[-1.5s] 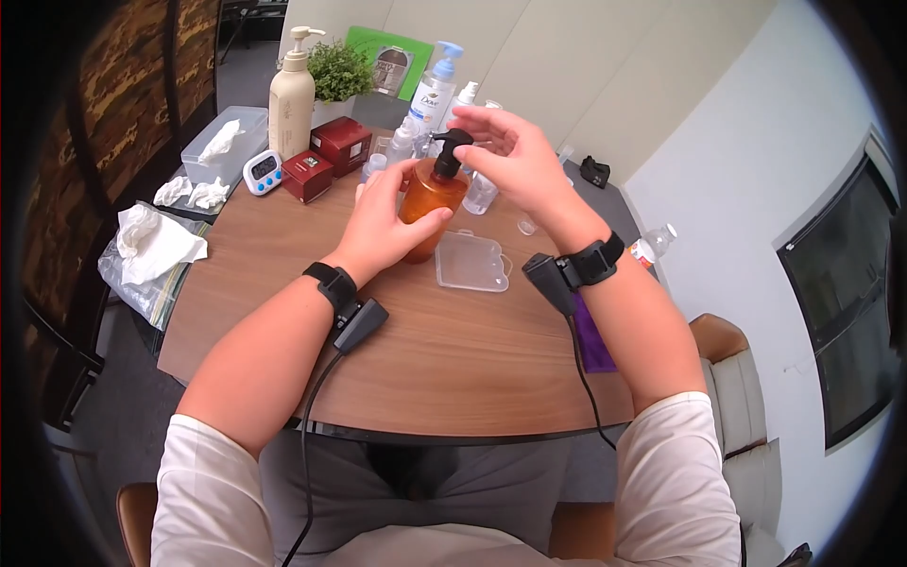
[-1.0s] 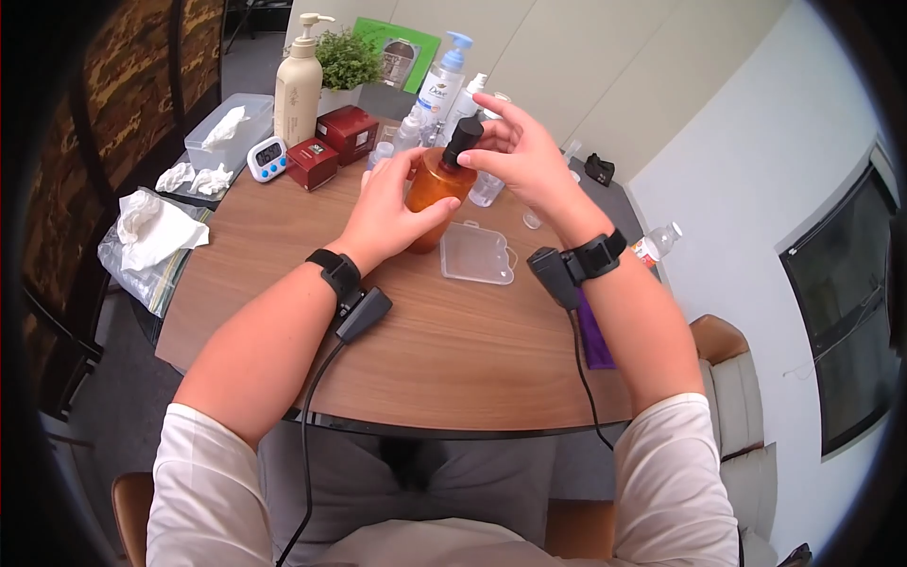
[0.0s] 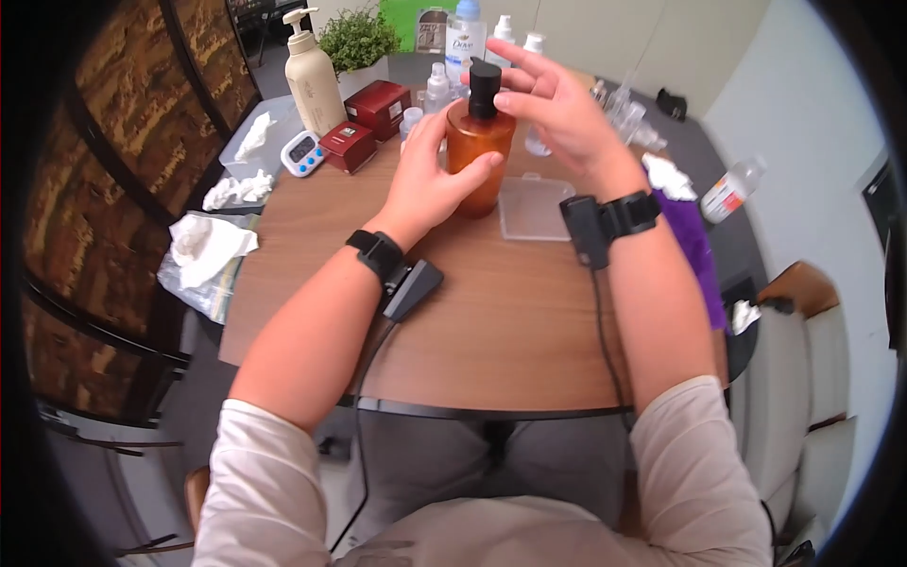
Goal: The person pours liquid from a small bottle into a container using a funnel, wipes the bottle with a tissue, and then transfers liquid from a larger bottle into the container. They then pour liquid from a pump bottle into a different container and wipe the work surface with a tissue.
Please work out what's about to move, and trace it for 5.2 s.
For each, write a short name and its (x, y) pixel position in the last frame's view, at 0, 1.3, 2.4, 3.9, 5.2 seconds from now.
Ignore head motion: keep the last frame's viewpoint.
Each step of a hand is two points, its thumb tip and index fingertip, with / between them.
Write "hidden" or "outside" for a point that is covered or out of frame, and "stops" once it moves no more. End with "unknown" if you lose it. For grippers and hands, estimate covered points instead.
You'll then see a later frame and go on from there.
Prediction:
amber pump bottle: (479, 149) (474, 161) (470, 161) (471, 163) (621, 139)
left hand: (498, 161)/(470, 107) (500, 171)/(466, 116) (492, 169)/(456, 113) (487, 165)/(465, 115) (512, 244)/(517, 196)
right hand: (489, 99)/(484, 47) (490, 112)/(469, 46) (487, 110)/(470, 46) (480, 117)/(476, 40) (630, 86)/(658, 23)

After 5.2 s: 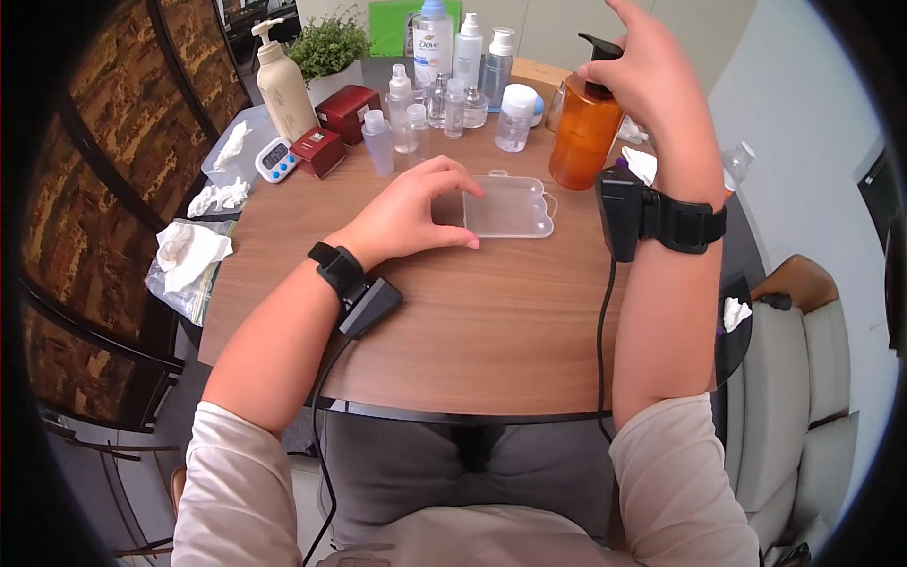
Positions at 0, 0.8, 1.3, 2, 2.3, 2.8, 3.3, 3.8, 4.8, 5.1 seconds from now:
amber pump bottle: (585, 128) (585, 158) stops
small crumpled tissue: (735, 313) (735, 313) (735, 313) (739, 309) (740, 308) (742, 305) (752, 304) (733, 307) (743, 286) (749, 287)
left hand: (473, 244)/(478, 194) (467, 239)/(484, 181) (469, 240)/(484, 179) (457, 183)/(445, 188) (452, 179)/(436, 189) stops
right hand: (588, 70)/(617, 1) (609, 100)/(606, 51) (602, 92)/(608, 51) unknown

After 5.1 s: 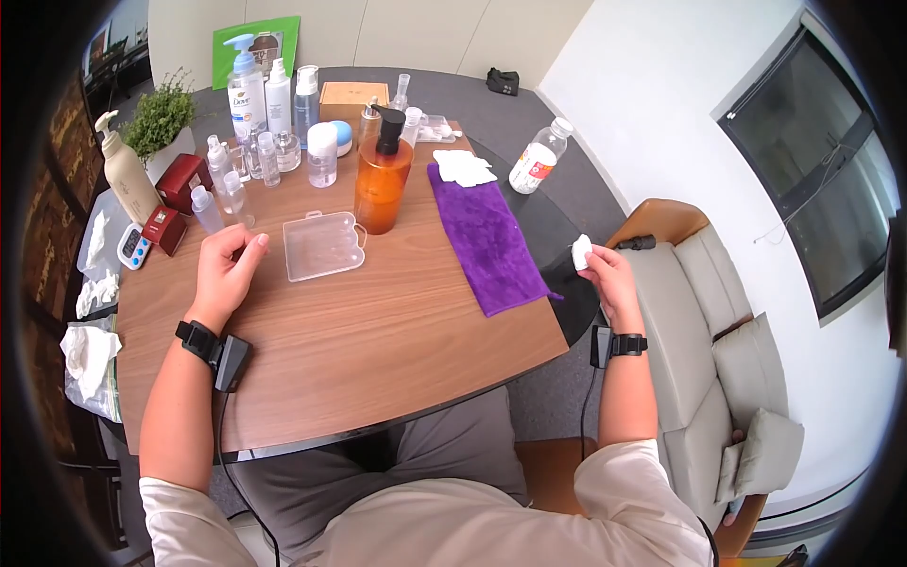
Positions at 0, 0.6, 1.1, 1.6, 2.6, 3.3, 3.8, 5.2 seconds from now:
small crumpled tissue: (581, 252) (583, 262) (565, 265) (579, 250) (547, 268) stops
large white tissue: (463, 167) (463, 167) (463, 167) (463, 167) (463, 167) (454, 165) (380, 302) (219, 270)
left hand: (263, 238)/(257, 254) (262, 236)/(257, 255) (263, 236)/(256, 255) (263, 237)/(256, 255) (263, 238)/(255, 254) (251, 233)/(251, 252) (220, 232)/(237, 249) (263, 342)/(225, 277)
right hand: (585, 254)/(581, 248) (585, 264)/(588, 255) (564, 275)/(567, 251) (577, 260)/(580, 240) (555, 259)/(553, 252) (458, 175)/(463, 160) (405, 352)/(395, 304) (388, 234)/(390, 246)

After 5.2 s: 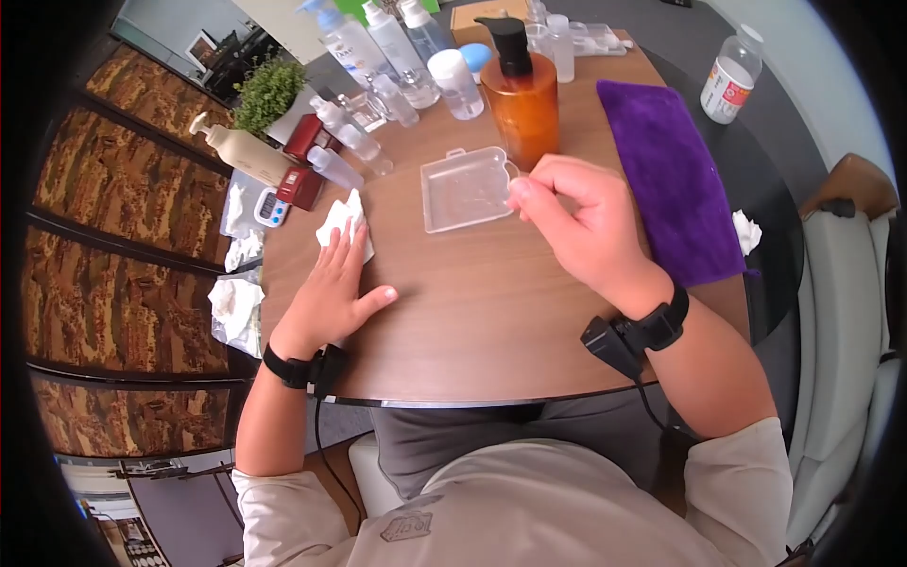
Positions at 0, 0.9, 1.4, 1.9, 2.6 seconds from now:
large white tissue: (344, 227) (476, 318) (480, 324) (530, 296) (487, 303)
left hand: (394, 297)/(357, 230) (491, 426)/(484, 370) (466, 368)/(465, 336) (517, 321)/(514, 306) (464, 261)/(447, 277)
right hand: (514, 186)/(523, 200) (496, 294)/(499, 286) (497, 294)/(509, 286) (520, 245)/(546, 253) (509, 256)/(512, 252)

